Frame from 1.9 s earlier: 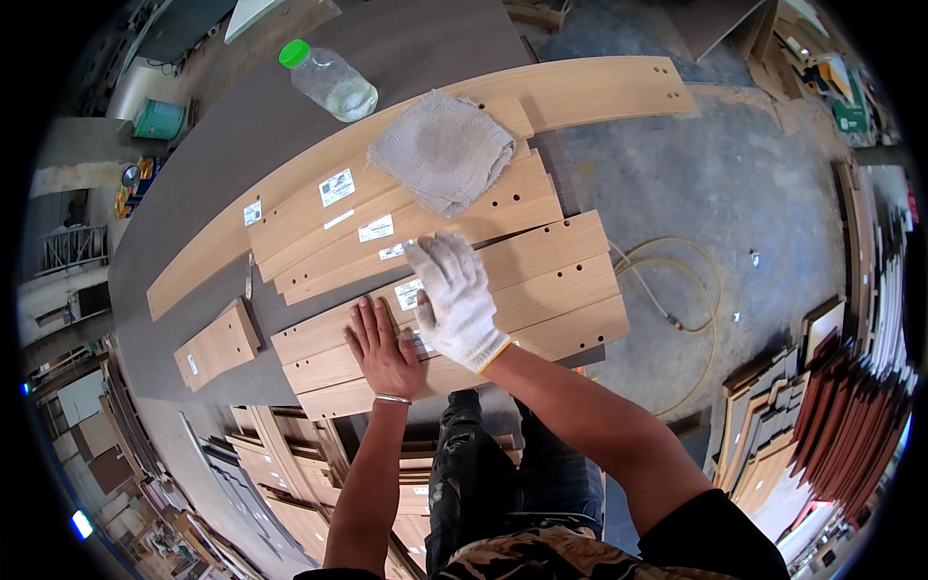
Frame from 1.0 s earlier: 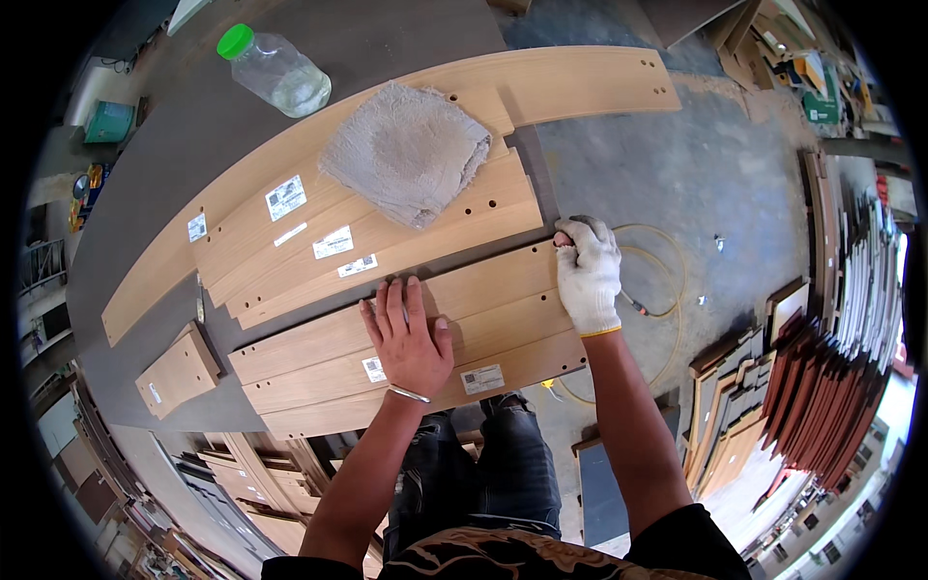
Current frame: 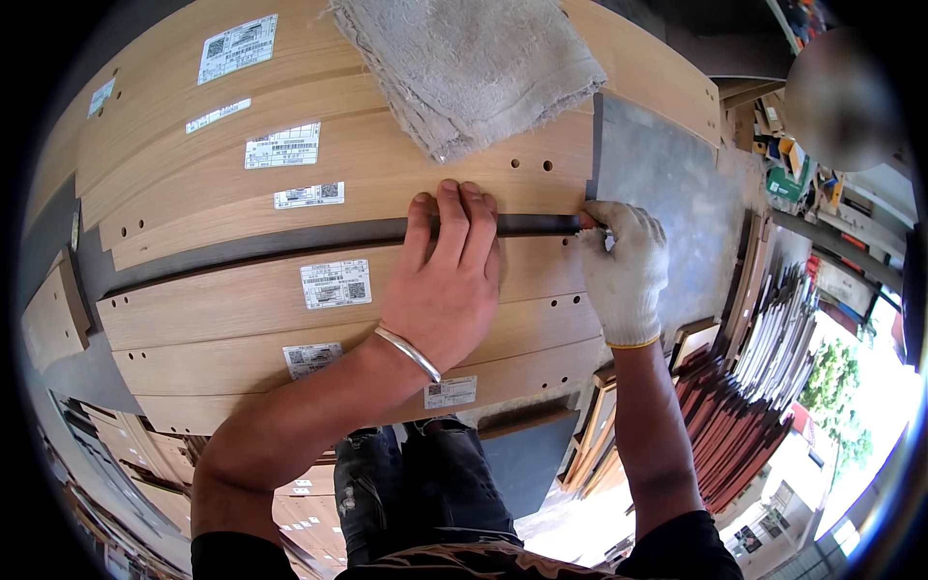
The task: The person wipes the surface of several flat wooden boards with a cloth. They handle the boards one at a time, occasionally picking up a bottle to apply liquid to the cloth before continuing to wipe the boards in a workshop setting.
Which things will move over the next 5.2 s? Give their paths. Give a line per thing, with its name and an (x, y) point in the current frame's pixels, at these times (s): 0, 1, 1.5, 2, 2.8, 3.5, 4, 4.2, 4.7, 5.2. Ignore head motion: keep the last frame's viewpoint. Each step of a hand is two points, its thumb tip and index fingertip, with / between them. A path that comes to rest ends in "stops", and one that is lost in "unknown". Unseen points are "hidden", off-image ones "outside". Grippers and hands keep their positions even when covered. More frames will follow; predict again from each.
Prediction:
light wooden board with label: (355, 281) (327, 283) (336, 282) (335, 281) (393, 272) (382, 287) (348, 279) (336, 280) stops
left hand: (475, 269)/(478, 199) (486, 271)/(487, 209) (483, 269)/(489, 203) (483, 269)/(488, 207) (465, 260)/(482, 201) (449, 264)/(472, 197) (462, 273)/(481, 202) stops
right hand: (596, 227)/(593, 216) (607, 233)/(602, 220) (598, 220)/(594, 219) (603, 219)/(598, 218) (591, 287)/(594, 265) (579, 217)/(573, 210) (584, 218)/(586, 216) (578, 223)/(590, 223) (601, 227)/(593, 216) (592, 218)/(588, 213)

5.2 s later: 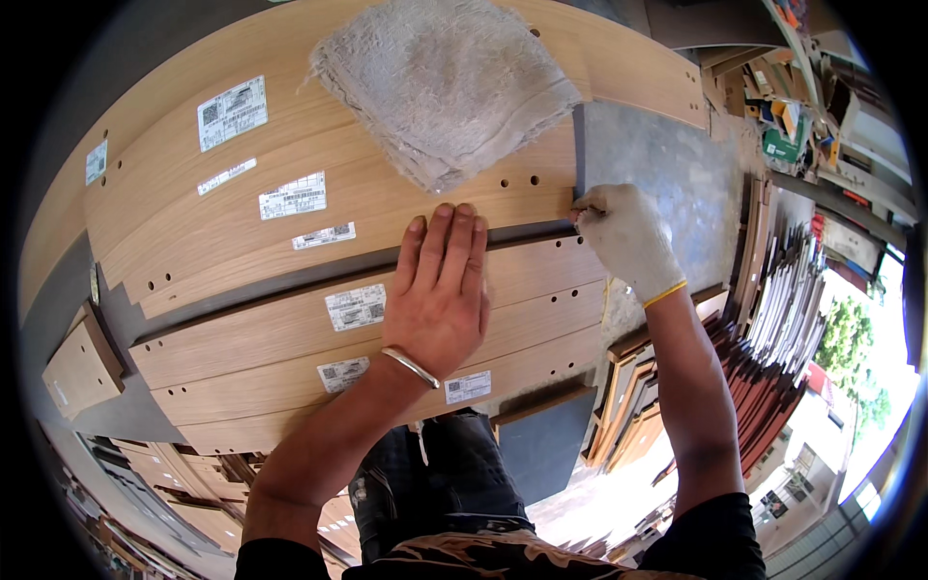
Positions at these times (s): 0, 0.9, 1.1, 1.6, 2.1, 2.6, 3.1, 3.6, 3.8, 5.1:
grey folded cloth: (445, 87) (445, 87) (445, 87) (445, 87) (445, 87) (463, 70) (480, 188) (581, 297) (569, 288) (663, 303)
clear bottle with green cap: outside outside outside outside outside outside outside outside (756, 26) hidden
light wooden board with label: (357, 304) (394, 304) (453, 315) (533, 335) (404, 377) (318, 398) (337, 487) stops
light wooden board with label: (402, 403) (402, 403) (402, 403) (402, 403) (375, 387) (368, 374) stops
left hand: (473, 282)/(480, 220) (472, 281)/(474, 219) (462, 279)/(468, 218) (384, 332)/(370, 276) (379, 328)/(361, 273) (347, 337)/(337, 287) (215, 40)/(178, 3) (422, 13)/outside (547, 33)/(623, 43) unknown
right hand: (582, 217)/(578, 211) (611, 242)/(599, 222) (588, 277)/(586, 246) (576, 334)/(602, 297) (570, 313)/(602, 272) (408, 107)/(423, 79) (577, 281)/(491, 157) (609, 328)/(586, 264) (653, 333)/(593, 231) (791, 359)/(633, 91)

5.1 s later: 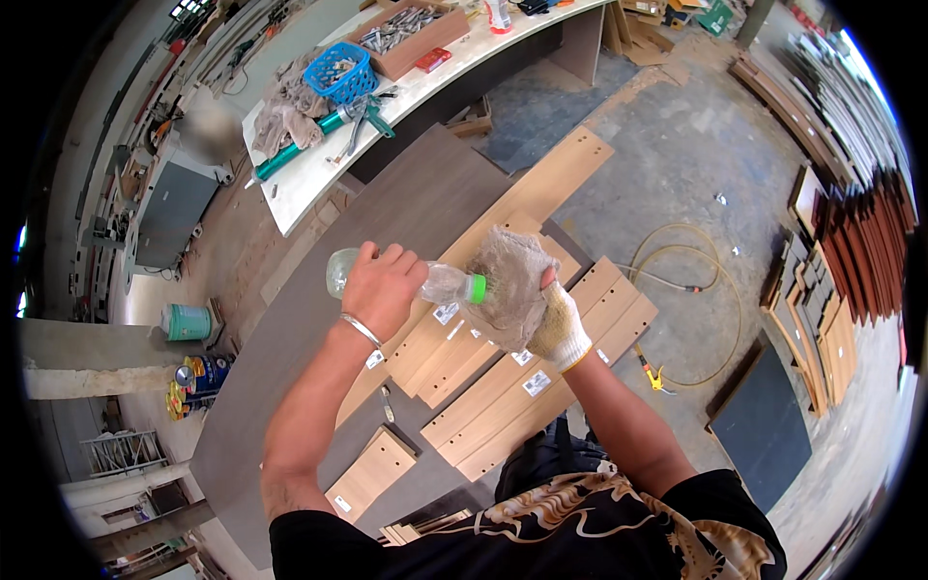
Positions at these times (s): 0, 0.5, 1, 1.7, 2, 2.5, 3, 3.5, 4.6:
grey folded cloth: (510, 287) (522, 324) (669, 360) (594, 284) (622, 314) (628, 285) (551, 333) (604, 343) (648, 317)
clear bottle with green cap: (406, 280) (401, 253) stops
light wooden board with label: (512, 362) (512, 362) (512, 362) (554, 332) (546, 333) (548, 329) (552, 330) stops
light wooden board with label: (534, 383) (534, 383) (534, 383) (550, 362) stops
left hand: (407, 285)/(414, 278) (410, 263)/(389, 250) (521, 353)/(507, 327) (530, 377)/(505, 356) (526, 382)/(501, 361) (534, 381)/(508, 357) stops
right hand: (560, 265)/(508, 257) (572, 308)/(529, 305) (702, 362)/(675, 344) (571, 296)/(576, 267) (608, 338)/(609, 312) (611, 292)/(621, 266) (544, 348)/(533, 325) (601, 348)/(596, 327) (629, 345)/(630, 318)

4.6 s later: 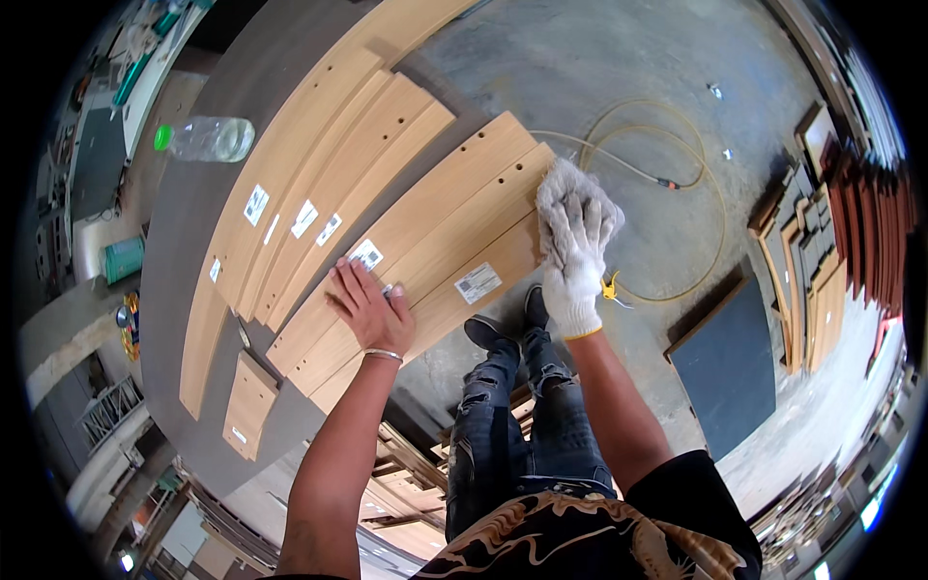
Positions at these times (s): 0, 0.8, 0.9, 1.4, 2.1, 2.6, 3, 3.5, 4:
grey folded cloth: (579, 210) (404, 337) (387, 355) (384, 223) (287, 349) (342, 299) (293, 321) (294, 336) (317, 314)
light wooden board with label: (389, 236) (371, 257) (370, 259) (372, 261) (368, 245) (388, 217) (375, 237) (380, 231) (384, 233)
light wooden board with label: (420, 268) (391, 297) (390, 298) (393, 298) (391, 281) (414, 262) (399, 279) (405, 273) (411, 275)
left hand: (395, 286)/(351, 260) (337, 351)/(306, 332) (339, 351)/(307, 331) (445, 301)/(409, 265) (448, 278)/(415, 251) (450, 269)/(433, 238) (434, 276)/(395, 245) (451, 274)/(396, 245) (443, 266)/(401, 242)
right hand: (544, 251)/(546, 209) (409, 368)/(393, 339) (399, 379)/(381, 353) (400, 260)/(379, 231) (312, 371)/(288, 368) (379, 324)/(346, 309) (324, 344)/(294, 339) (334, 372)/(312, 366) (349, 339)/(326, 326)

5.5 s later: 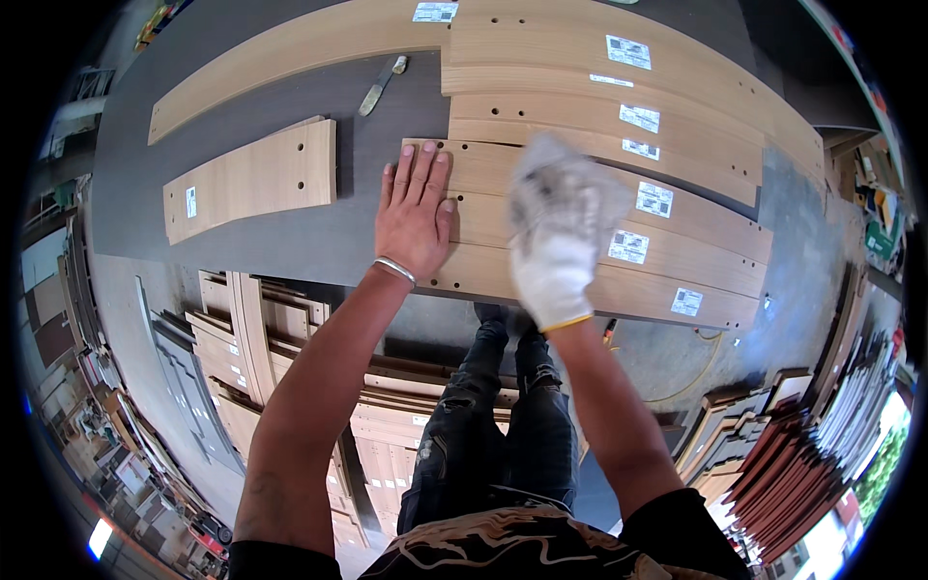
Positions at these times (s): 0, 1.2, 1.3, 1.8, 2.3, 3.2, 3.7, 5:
grey folded cloth: (566, 191) (564, 293) (646, 305) (721, 225) (761, 119) (694, 90) stops
light wooden board with label: (621, 190) (601, 193) (606, 191) (606, 191) (619, 207) (623, 204) (616, 207) (613, 210)
light wooden board with label: (602, 289) (602, 289) (602, 289) (602, 289) (596, 297) (605, 313) stops
left hand: (441, 203)/(442, 151) (424, 200)/(427, 155) (426, 200)/(428, 155) (432, 214)/(432, 168) (566, 245)/(574, 196) (581, 249)/(587, 203) (588, 253)/(593, 206) (587, 255)/(590, 207)
right hand: (508, 221)/(518, 182) (523, 321)/(536, 282) (585, 322)/(608, 288) (690, 238)/(705, 211) (749, 121)/(750, 110) (659, 195)/(650, 186) (665, 193)/(659, 188) (661, 199)/(648, 197)

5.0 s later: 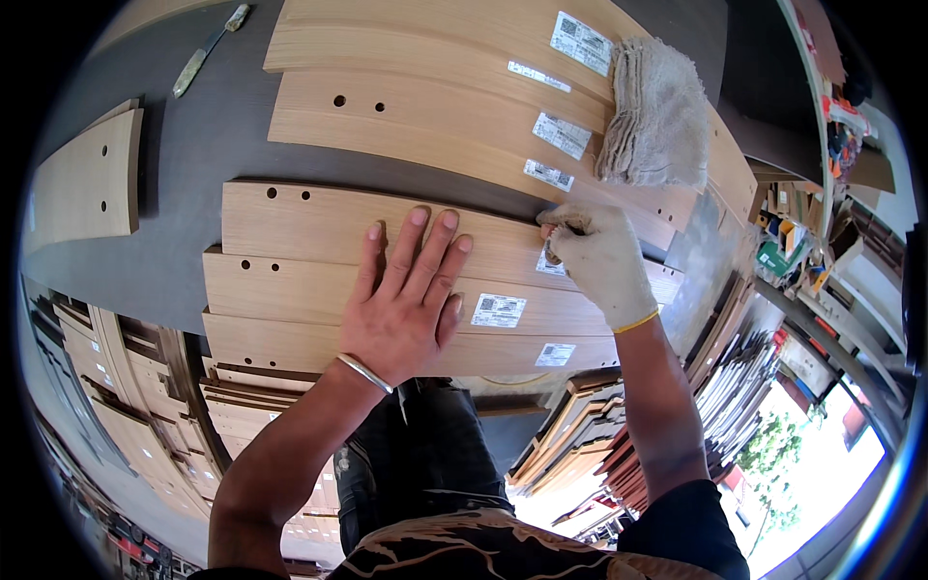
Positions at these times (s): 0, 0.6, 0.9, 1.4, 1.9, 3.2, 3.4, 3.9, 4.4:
light wooden board with label: (496, 244) (506, 240) (532, 245) (577, 243) (577, 248) (565, 245) stops
light wooden board with label: (478, 306) (484, 297) (511, 295) (557, 288) (554, 294) (546, 295) stops
left hand: (451, 296)/(464, 237) (434, 288)/(449, 229) (443, 288)/(462, 228) (552, 301)/(581, 258) (553, 298)/(581, 263) (549, 305)/(586, 283) (551, 307)/(588, 285) unknown
right hand: (561, 232)/(544, 225) (579, 295)/(570, 275) (516, 365)/(507, 348) (539, 381)/(531, 369) (609, 373)/(610, 361) (626, 337)/(627, 330) (632, 341)/(629, 328) (629, 335)/(620, 327) (648, 330)/(638, 323)

